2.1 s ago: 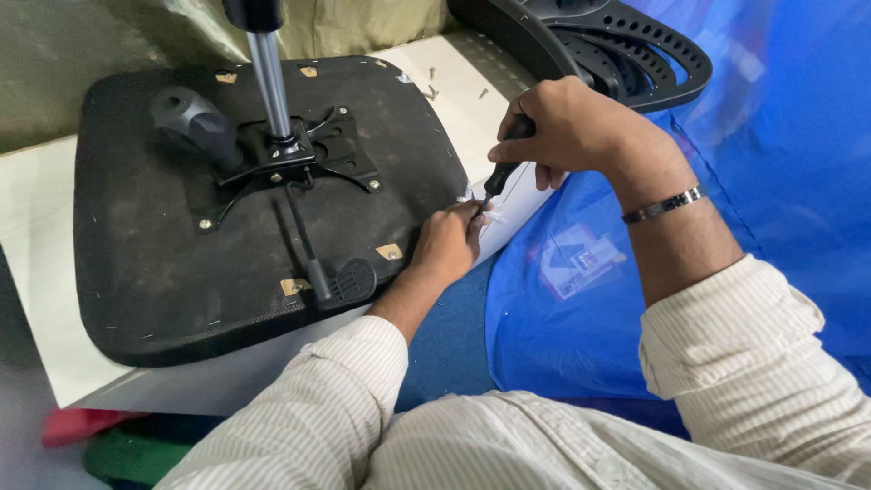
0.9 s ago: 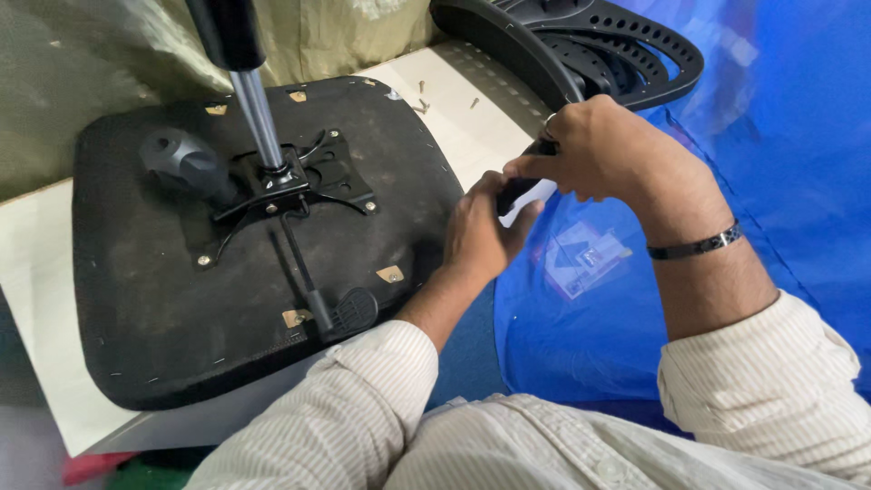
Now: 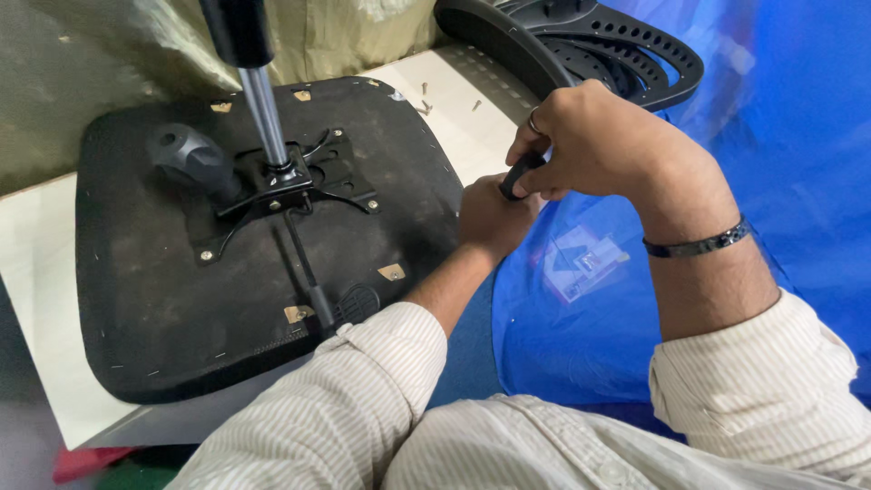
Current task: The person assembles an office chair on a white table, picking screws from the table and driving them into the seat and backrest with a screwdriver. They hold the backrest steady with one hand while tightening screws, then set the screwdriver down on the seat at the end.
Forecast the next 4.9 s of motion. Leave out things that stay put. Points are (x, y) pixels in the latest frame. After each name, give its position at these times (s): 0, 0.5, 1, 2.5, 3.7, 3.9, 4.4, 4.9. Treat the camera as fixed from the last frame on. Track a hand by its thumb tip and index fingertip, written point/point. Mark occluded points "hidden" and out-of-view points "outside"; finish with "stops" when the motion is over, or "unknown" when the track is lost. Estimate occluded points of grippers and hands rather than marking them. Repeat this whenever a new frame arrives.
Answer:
black-handled screwdriver: (514, 184) (489, 189) (452, 167) (647, 106) (621, 101) (619, 105) (593, 114) (586, 118)
small metal screw: (476, 105) (476, 105) (476, 105) (516, 86) (616, 46) (632, 56) (608, 92) (613, 90)
left hand: (540, 184)/(530, 194) (522, 181)/(493, 160) (478, 169)/(466, 181) (496, 121)/(483, 112) (564, 85)/(549, 66) (573, 99)/(559, 82) (551, 131)/(541, 133) (581, 127)/(560, 89)
right hand: (521, 188)/(514, 157) (465, 136)/(509, 161) (442, 180)/(468, 155) (631, 74)/(633, 77) (590, 81)/(582, 84) (588, 89)/(580, 92) (571, 119)/(564, 120) (567, 126)/(566, 126)

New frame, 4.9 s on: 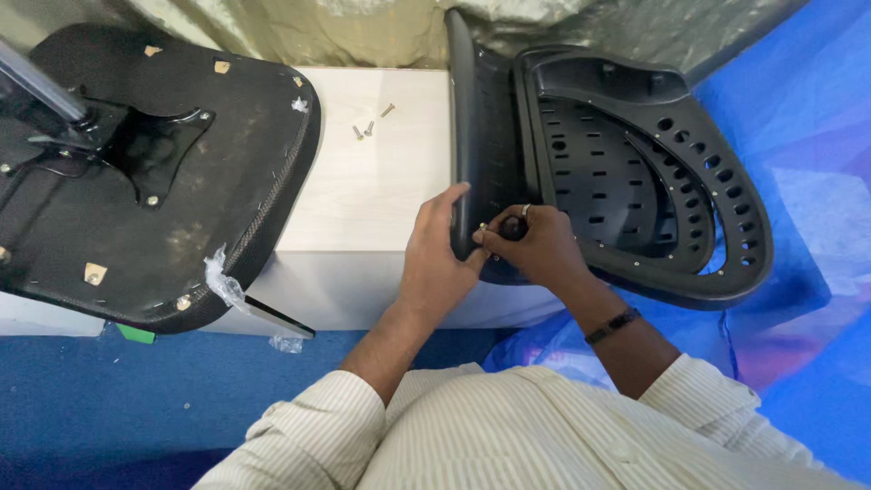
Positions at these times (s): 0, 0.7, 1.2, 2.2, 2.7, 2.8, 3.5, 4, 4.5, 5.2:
black-handled screwdriver: (520, 240) (575, 181) (577, 168) (572, 148) (578, 148) (570, 149) (587, 155) (579, 153) (582, 150) (584, 167)
left hand: (482, 249)/(462, 191) (488, 236)/(478, 225) (481, 232)/(481, 221) (558, 182)/(555, 152) (557, 168)/(557, 161) (561, 183)/(556, 157) (574, 179)/(577, 151) (562, 173)/(564, 154) (567, 176)/(558, 164) (581, 194)/(563, 157)
right hand: (480, 237)/(491, 236) (599, 147)/(621, 107) (617, 124)/(654, 97) (614, 110)/(630, 82) (591, 115)/(637, 90) (593, 114)/(636, 86) (624, 107)/(653, 81) (613, 128)/(640, 84) (615, 124)/(648, 75) (598, 114)/(661, 96)

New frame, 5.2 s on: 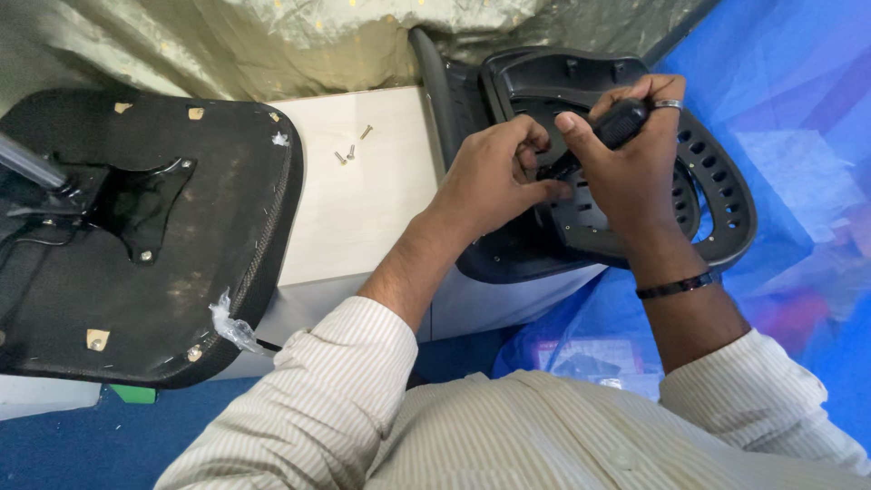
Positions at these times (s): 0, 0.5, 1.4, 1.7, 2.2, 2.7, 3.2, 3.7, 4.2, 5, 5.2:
black-handled screwdriver: (561, 166) (562, 162) (548, 147) (547, 151) (540, 150) (541, 156) (551, 159) (552, 161) (558, 171) (548, 174) (542, 171)
left hand: (561, 192)/(539, 159) (560, 185)/(548, 146) (539, 167)/(541, 150) (543, 173)/(550, 140) (543, 171)/(546, 147) (540, 191)/(530, 149) (545, 175)/(544, 136) (543, 192)/(543, 149) (542, 195)/(539, 156) (541, 197)/(537, 165) (542, 183)/(550, 151)
right hand: (566, 114)/(622, 90) (579, 108)/(622, 84) (582, 122)/(597, 72) (569, 116)/(590, 74) (574, 131)/(592, 82) (567, 119)/(601, 78) (582, 109)/(579, 94) (584, 126)/(587, 106) (569, 142)/(578, 129) (570, 158)/(591, 126) (572, 159)/(578, 118)

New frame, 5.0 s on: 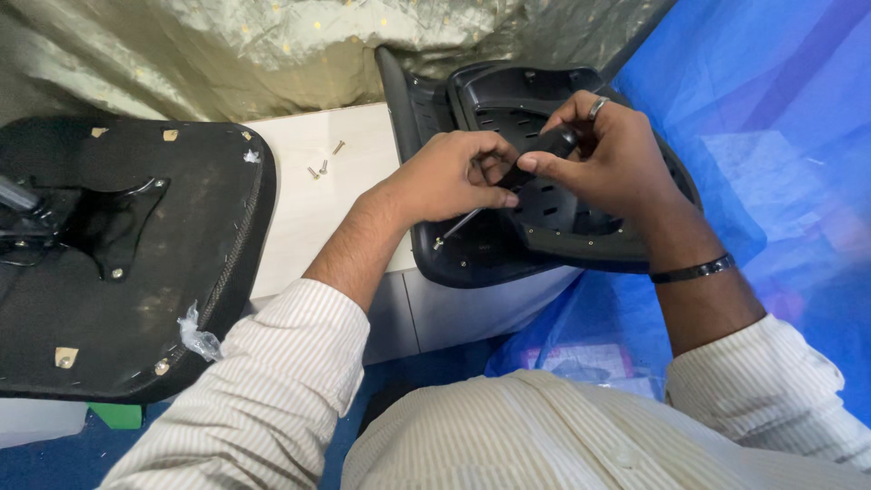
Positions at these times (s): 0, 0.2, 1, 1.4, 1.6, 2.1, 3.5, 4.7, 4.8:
left hand: (508, 201)/(503, 171) (507, 187)/(514, 157) (511, 189)/(514, 156) (517, 193)/(514, 159) (516, 187)/(517, 156) (505, 196)/(513, 165) (509, 202)/(515, 151) stops
right hand: (532, 162)/(550, 132) (531, 163)/(535, 124) (529, 155)/(527, 133) (527, 159)/(528, 139) (518, 161)/(518, 138) (523, 171)/(538, 142) (527, 162)/(540, 122) (516, 161)/(528, 104) (509, 155)/(524, 98)

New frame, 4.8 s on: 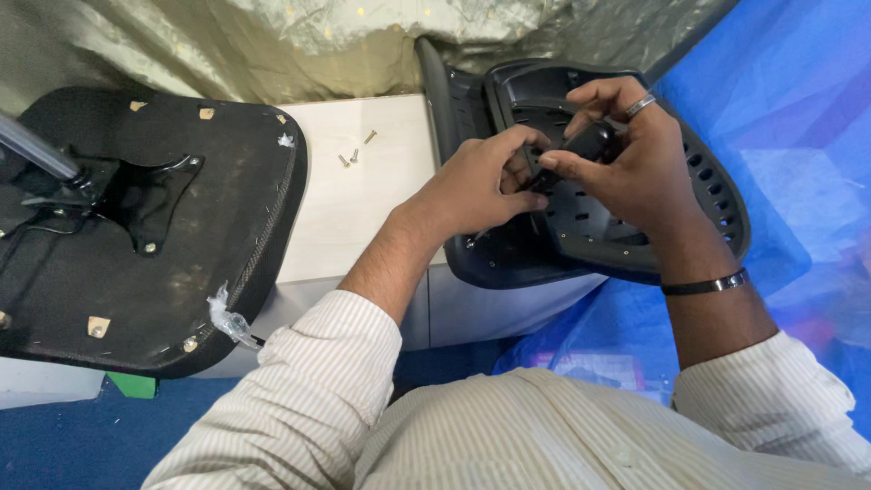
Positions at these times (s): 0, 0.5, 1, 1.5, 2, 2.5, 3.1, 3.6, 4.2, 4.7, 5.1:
black-handled screwdriver: (544, 178) (543, 169) (546, 176) (541, 169) (540, 182) (541, 170) (544, 183) (529, 170) (527, 173) (589, 133) (584, 147)
small metal screw: (343, 161) (343, 161) (343, 161) (343, 161) (343, 161) (343, 161) (343, 161) (343, 161) (343, 161) (343, 151) (375, 160)
left hand: (540, 204)/(546, 149) (542, 193)/(552, 143) (540, 203)/(534, 153) (534, 196)/(539, 156) (529, 217)/(532, 180) (530, 195)/(534, 170) (526, 200)/(532, 171) (530, 207)/(530, 180) (498, 187)/(497, 178) (350, 174)/(337, 154) (352, 164)/(348, 164)
right hand: (549, 153)/(570, 95) (572, 155)/(575, 105) (547, 154)/(573, 120) (578, 144)/(574, 116) (573, 135)/(575, 130) (561, 143)/(581, 112) (546, 149)/(562, 119) (554, 159)/(550, 119) (542, 163)/(547, 115) (611, 110)/(635, 72) (600, 121)/(620, 90)

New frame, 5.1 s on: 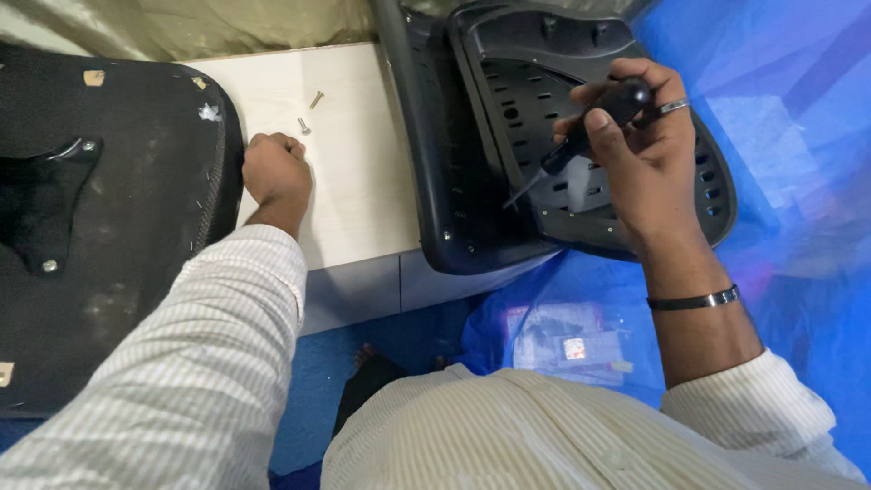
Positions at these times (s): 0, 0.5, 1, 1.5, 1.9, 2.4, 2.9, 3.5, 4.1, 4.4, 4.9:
black-handled screwdriver: (574, 143) (563, 205) (548, 221) (534, 240) (524, 265) (508, 255) (560, 250) (579, 193) (570, 194) (562, 198) (569, 192)
small metal screw: (327, 149) (397, 175) (505, 215) (486, 242) (476, 257) (472, 256) (480, 257) (488, 259) stops
left hand: (300, 147)/(295, 148) (355, 180)/(346, 180) (503, 189)/(495, 197) (490, 237)/(499, 234) (461, 286)/(434, 270) (471, 279)/(465, 275) (517, 298)/(508, 289) (478, 252)/(472, 259) (474, 250)/(471, 256) (474, 250)/(469, 256) (469, 253)/(465, 263)
right hand: (594, 113)/(617, 75) (526, 159)/(521, 167) (503, 221)/(508, 207) (495, 235)/(498, 233) (479, 257)/(487, 254) (473, 253)/(483, 243) (520, 216)/(524, 206) (620, 151)/(646, 124) (598, 161)/(624, 131) (587, 169)/(613, 137) (593, 164)/(621, 128)

